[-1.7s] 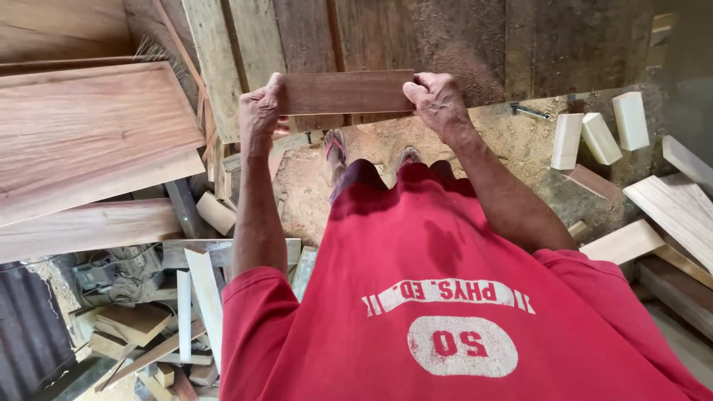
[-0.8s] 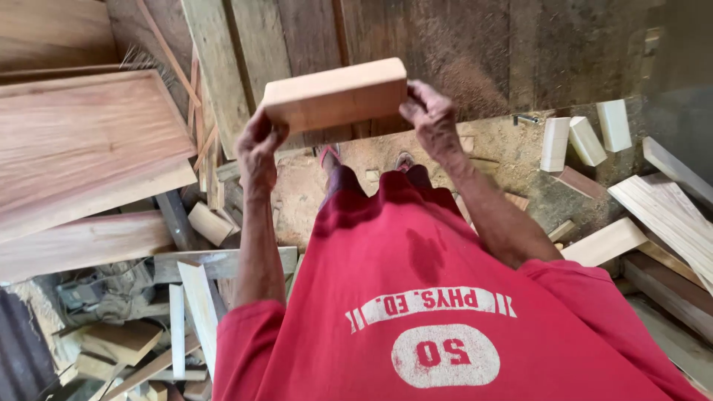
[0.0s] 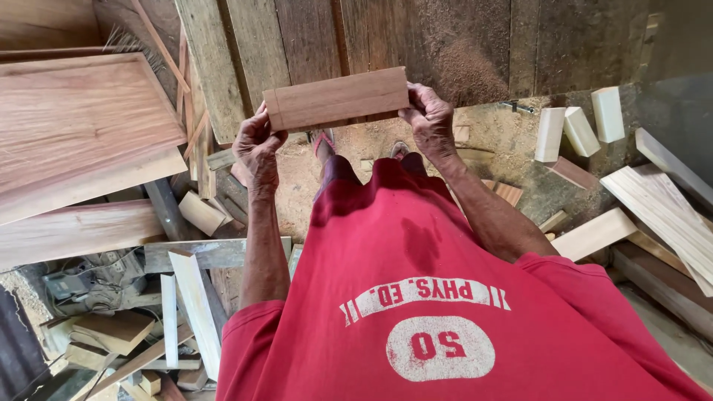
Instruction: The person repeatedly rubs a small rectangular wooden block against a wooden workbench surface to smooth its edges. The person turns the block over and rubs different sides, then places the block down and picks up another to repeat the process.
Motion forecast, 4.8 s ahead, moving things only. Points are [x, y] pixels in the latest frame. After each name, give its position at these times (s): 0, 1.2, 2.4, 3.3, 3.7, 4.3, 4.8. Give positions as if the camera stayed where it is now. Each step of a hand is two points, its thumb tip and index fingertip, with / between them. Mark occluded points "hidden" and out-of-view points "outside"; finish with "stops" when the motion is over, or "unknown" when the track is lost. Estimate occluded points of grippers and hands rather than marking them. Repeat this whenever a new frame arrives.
reddish-brown rectangular wooden block: [336, 98] [335, 105] [335, 71] [339, 93] [341, 90] [333, 56] [339, 54]
left hand: [283, 129]/[269, 110] [281, 138]/[269, 119] [270, 88]/[266, 83] [263, 71]/[274, 93] [260, 74]/[278, 109] [282, 90]/[264, 67] [310, 100]/[282, 25]
right hand: [403, 109]/[402, 84] [400, 112]/[396, 91] [401, 60]/[399, 64] [402, 49]/[409, 66] [402, 42]/[408, 58] [411, 45]/[411, 48] [353, 105]/[353, 101]

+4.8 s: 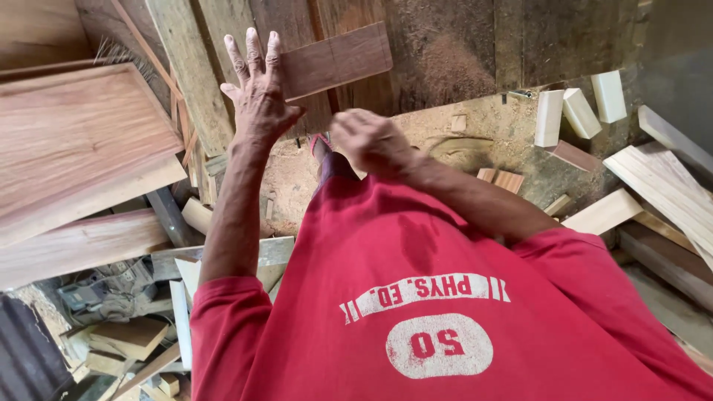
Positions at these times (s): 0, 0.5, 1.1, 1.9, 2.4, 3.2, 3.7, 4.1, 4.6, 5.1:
reddish-brown rectangular wooden block: [330, 62] [326, 34] outside outside outside outside outside outside stops
left hand: [303, 111]/[268, 37] [297, 81]/[278, 21] [291, 36]/outside [289, 29]/outside [281, 22]/outside [275, 15]/outside [275, 13]/outside [273, 9]/outside [273, 4]/outside [273, 2]/outside
right hand: [347, 115]/[347, 111] [322, 47]/[308, 5] outside outside outside outside outside outside outside outside

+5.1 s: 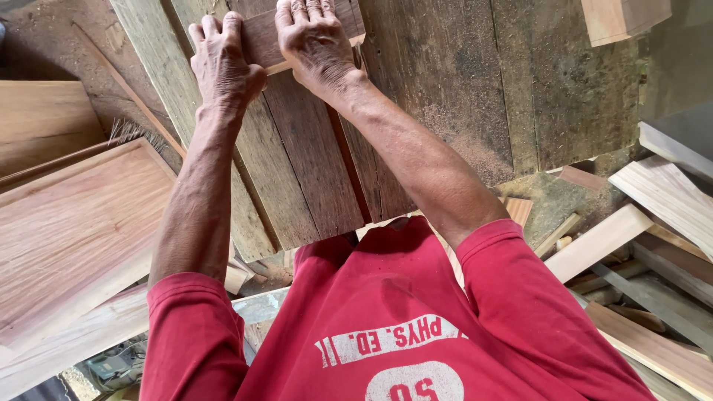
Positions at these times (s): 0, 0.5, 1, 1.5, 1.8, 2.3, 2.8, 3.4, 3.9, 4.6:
reddish-brown rectangular wooden block: [300, 35] [297, 23] [290, 88] [344, 227] [405, 285] [406, 342] [370, 304] [355, 223] [336, 203] [341, 210]
left hand: [248, 71]/[235, 19] [240, 59]/[232, 2] [261, 119]/[238, 81] [327, 262]/[298, 228] [405, 333]/[388, 275] outside/[366, 340] [321, 335]/[305, 289] [309, 271]/[267, 240] [288, 218]/[267, 209] [320, 233]/[289, 191]
right hand: [304, 34]/outside [302, 25]/outside [292, 72]/[289, 51] [409, 279]/[417, 264] [414, 336]/[429, 261] [404, 350]/[418, 294] [368, 310]/[359, 278] [419, 239]/[417, 232] [407, 187]/[403, 183] [332, 235]/[322, 223]

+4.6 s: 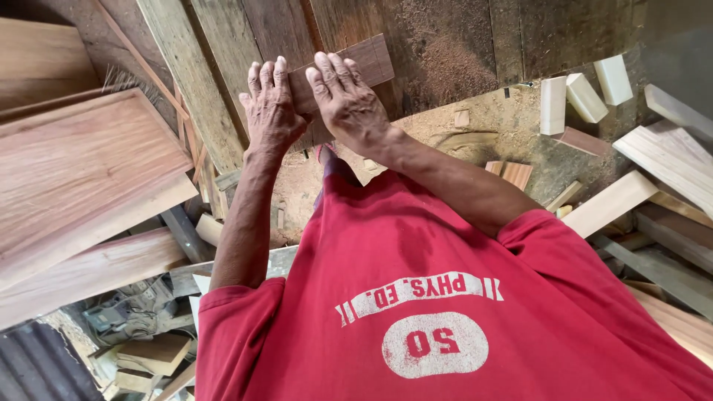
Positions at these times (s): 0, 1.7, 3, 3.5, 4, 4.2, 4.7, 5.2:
reddish-brown rectangular wooden block: [330, 77] [320, 76] [326, 68] [324, 70] [330, 63] [325, 51] [320, 34] [323, 2]
left hand: [310, 115]/[277, 58] [299, 98]/[292, 65] [297, 70]/[297, 78] [304, 78]/[296, 79] [300, 104]/[278, 46] [297, 78]/[282, 38] [298, 83]/[272, 17] [293, 51]/outside
right hand: [320, 95]/[310, 75] [342, 59]/[337, 62] [681, 378]/[679, 381] [407, 202]/[404, 192] [366, 164]/[374, 159] [351, 143]/[359, 144] [319, 40]/[302, 8] [318, 8]/outside

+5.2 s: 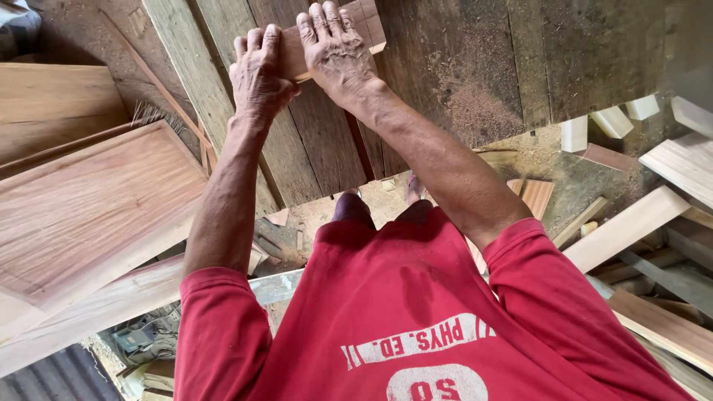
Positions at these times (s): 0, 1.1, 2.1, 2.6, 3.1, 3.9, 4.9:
reddish-brown rectangular wooden block: [324, 42] [326, 27] [326, 19] [326, 15] [325, 11] [309, 1] [537, 227]
left hand: [296, 90]/[276, 29] [289, 75]/[274, 12] [284, 68]/[268, 3] [282, 63]/outside [281, 57]/outside [279, 44]/outside [519, 278]/[510, 210]
right hand: [319, 48]/[305, 10] [320, 28]/outside [320, 27]/outside [318, 25]/outside [319, 20]/outside outside [523, 281]/[582, 217]

